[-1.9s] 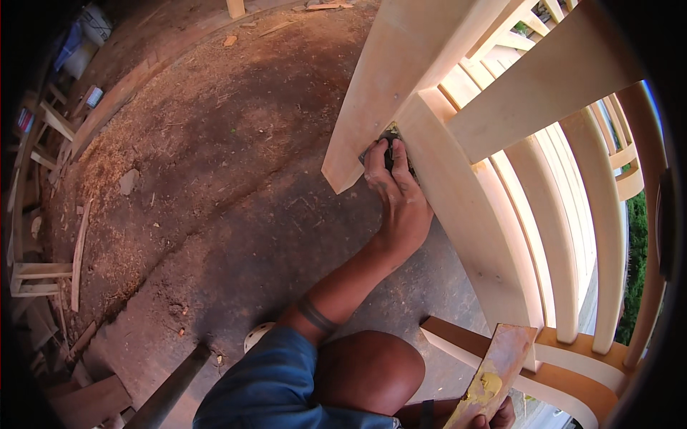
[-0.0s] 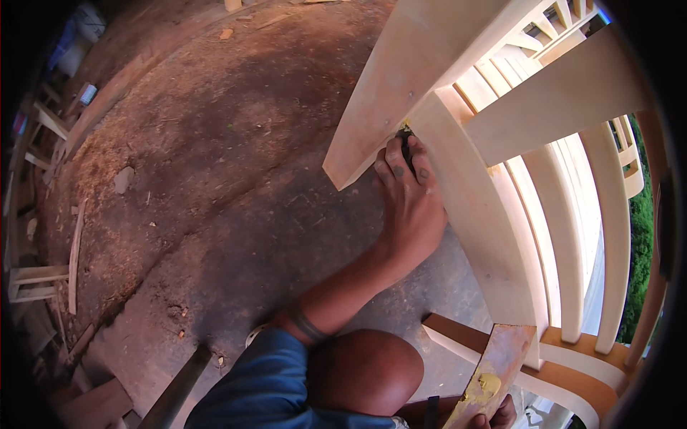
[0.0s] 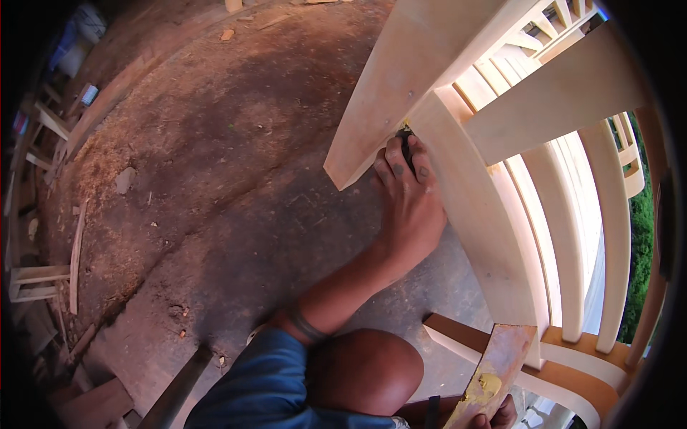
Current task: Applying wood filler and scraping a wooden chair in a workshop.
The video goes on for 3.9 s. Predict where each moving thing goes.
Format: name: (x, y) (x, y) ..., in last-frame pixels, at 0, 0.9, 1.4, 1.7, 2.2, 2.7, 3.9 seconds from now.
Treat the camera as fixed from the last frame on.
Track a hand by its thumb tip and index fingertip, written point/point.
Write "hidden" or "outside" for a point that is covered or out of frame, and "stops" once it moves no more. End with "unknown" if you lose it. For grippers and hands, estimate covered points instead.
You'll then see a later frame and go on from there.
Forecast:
small dark metal putty scraper: (405, 147) (388, 153) (402, 151) (407, 142) (420, 153) (380, 175) (395, 152)
rusty rectangular plate with yellow filler: (491, 379) (488, 378) (487, 376) (492, 378) (496, 375) (487, 381) (476, 383)
left hand: (418, 187)/(415, 138) (376, 172)/(396, 130) (397, 190)/(405, 131) (426, 180)/(422, 130) (413, 180)/(421, 130) (374, 185)/(400, 150) (387, 166)/(412, 122)
right hand: (482, 414)/(485, 396) (477, 412)/(481, 394) (476, 409)/(480, 396) (484, 407)/(491, 385) (487, 409)/(491, 386) (472, 413)/(477, 400) (467, 416)/(472, 398)

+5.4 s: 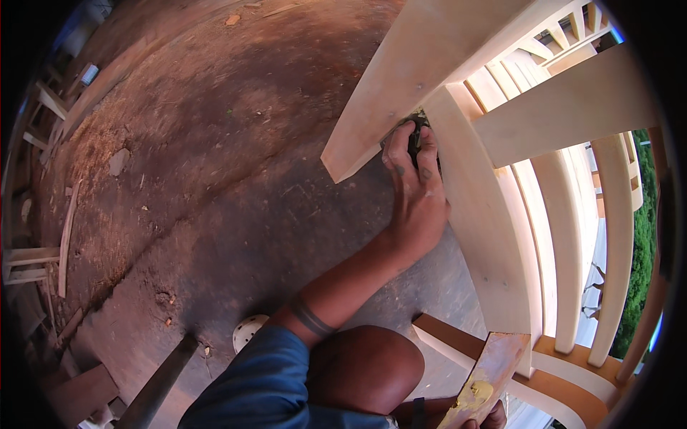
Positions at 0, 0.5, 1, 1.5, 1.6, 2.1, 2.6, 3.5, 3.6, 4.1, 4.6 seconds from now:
small dark metal putty scraper: (413, 139) (416, 154) (363, 171) (401, 140) (402, 148) (382, 143) (413, 195) hidden hidden hidden (228, 208)
rusty rectangular plate with yellow filler: (484, 385) (482, 385) (475, 393) (468, 391) (462, 388) (461, 390) (421, 368) (381, 339) (378, 338) (353, 320) (320, 232)
left hand: (436, 170)/(428, 128) (404, 171)/(426, 130) (372, 171)/(392, 138) (392, 150)/(415, 117) (394, 159)/(418, 128) (380, 149)/(405, 117) (403, 205)/(427, 176) (316, 270)/(326, 250) (313, 270)/(324, 250) (292, 261)/(306, 237) (222, 231)/(214, 192)
right hand: (475, 415)/(479, 390) (471, 419)/(474, 394) outside/(466, 402) (454, 425)/(462, 401) (451, 423)/(456, 401) (452, 423)/(458, 404) (424, 404)/(427, 403) (384, 382)/(377, 368) (379, 379)/(373, 367) (357, 364)/(353, 354) (344, 286)/(330, 285)

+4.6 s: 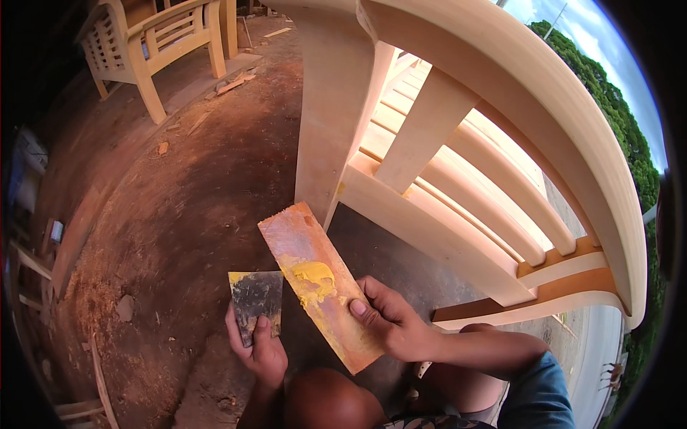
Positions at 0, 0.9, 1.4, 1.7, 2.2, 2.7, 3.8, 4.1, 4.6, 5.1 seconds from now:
small dark metal putty scraper: (257, 301) (276, 288) (245, 300) (266, 326) (180, 242) hidden hidden hidden (658, 255) (618, 165)
rusty rectangular plate with yellow filler: (322, 285) (292, 259) (285, 250) (226, 229) (119, 180) (132, 292) hidden hidden (635, 208) (600, 162)
left hand: (260, 318)/(242, 295) (281, 302)/(283, 283) (234, 300)/(221, 276) (234, 294)/(238, 294) (156, 216)/(167, 210) (228, 337)/(200, 306) unknown
right hand: (350, 306)/(344, 312) (313, 265)/(309, 275) (299, 267)/(306, 275) (250, 249)/(255, 248) (474, 383)/(455, 353) unknown

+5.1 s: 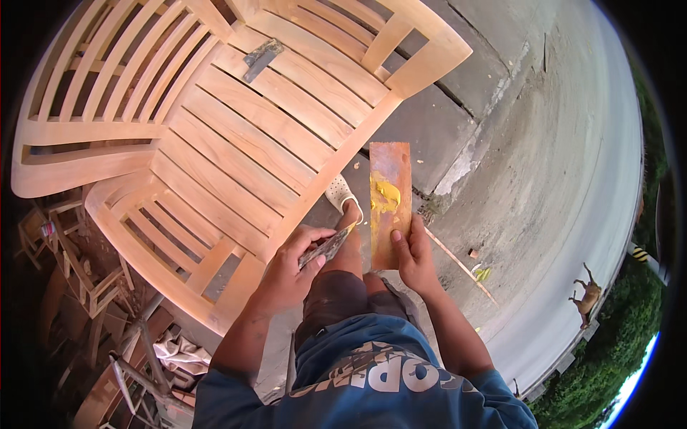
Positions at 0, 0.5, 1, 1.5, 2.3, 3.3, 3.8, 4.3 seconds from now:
small dark metal putty scraper: (326, 248) (369, 143) (383, 135) (371, 144) (371, 117) (387, 114) (374, 112) (380, 112)
rusty rectangular plate with yellow filler: (390, 205) (376, 131) (378, 127) (411, 141) (462, 154) (456, 160) (459, 162) (447, 159)
left hand: (322, 255)/(329, 222) (367, 175)/(375, 130) (377, 151)/(385, 126) (376, 151)/(368, 135) (385, 122)/(378, 104) (394, 124)/(391, 108) (389, 118)/(383, 99) (399, 118)/(395, 107)
right hand: (396, 231)/(397, 213) (397, 155)/(394, 138) (407, 139)/(397, 120) (428, 150)/(421, 143) (477, 158)/(471, 153) (474, 165)/(467, 159) (476, 169)/(470, 160) (465, 168)/(459, 158)

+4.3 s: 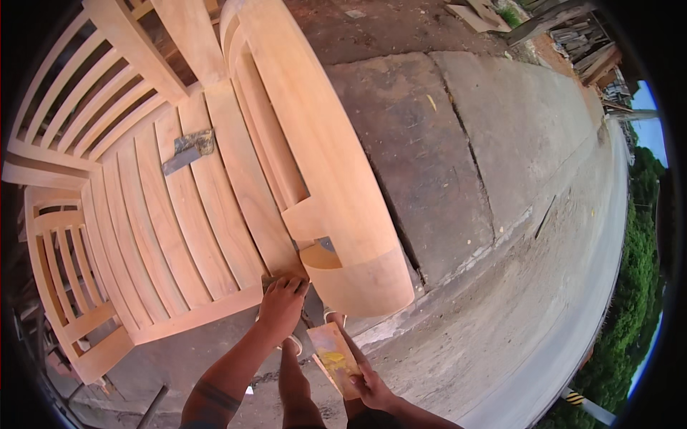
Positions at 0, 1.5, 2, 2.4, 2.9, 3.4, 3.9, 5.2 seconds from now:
small dark metal putty scraper: (283, 282) (217, 371) (237, 367) (258, 308) (286, 290) (279, 278) (266, 291) (284, 284)
rusty rectangular plate with yellow filler: (337, 359) (268, 332) (267, 333) (327, 343) (356, 366) (357, 366) (350, 369) (347, 369)
left hand: (301, 299)/(306, 282) (219, 386)/(224, 369) (222, 379)/(241, 360) (247, 327)/(263, 297) (299, 299)/(304, 276) (293, 289)/(302, 266) (284, 306)/(286, 282) (265, 295)/(282, 269)
right hand: (352, 378)/(352, 364) (275, 362)/(274, 346) (282, 361)/(281, 343) (335, 365)/(338, 350) (365, 382)/(364, 374) (368, 382)/(366, 373) (360, 384)/(359, 377) (356, 386)/(356, 377)

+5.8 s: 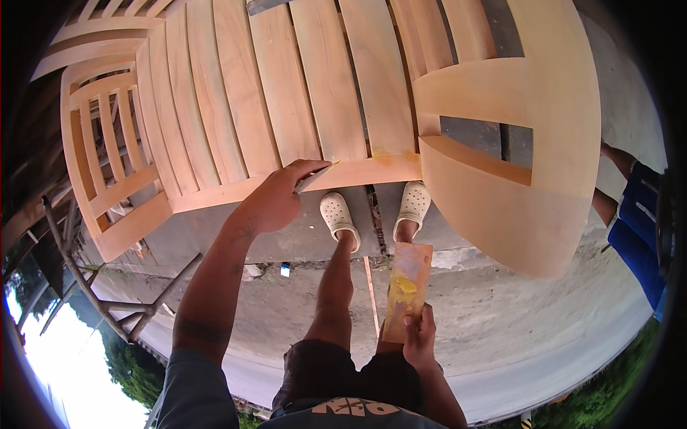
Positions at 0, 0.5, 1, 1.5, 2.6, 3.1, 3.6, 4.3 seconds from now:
small dark metal putty scraper: (312, 177) (330, 173) (339, 181) (314, 180) (361, 194) (316, 203) (281, 204) (287, 176)
rusty rectangular plate with yellow filler: (407, 292) (401, 287) (403, 286) (410, 289) (410, 289) (414, 288) (405, 286) (395, 284)
left hand: (299, 202)/(331, 173) (352, 197)/(358, 166) (347, 203)/(367, 169) (329, 198)/(347, 169) (360, 207)/(378, 177) (306, 219)/(329, 185) (287, 216)/(308, 188) (300, 200)/(315, 171)
right hand: (409, 317)/(411, 308) (403, 313)/(406, 303) (405, 311)/(407, 302) (410, 313)/(413, 305) (411, 314)/(414, 305) (413, 313)/(417, 303) (407, 311)/(408, 301) (395, 310)/(398, 299)

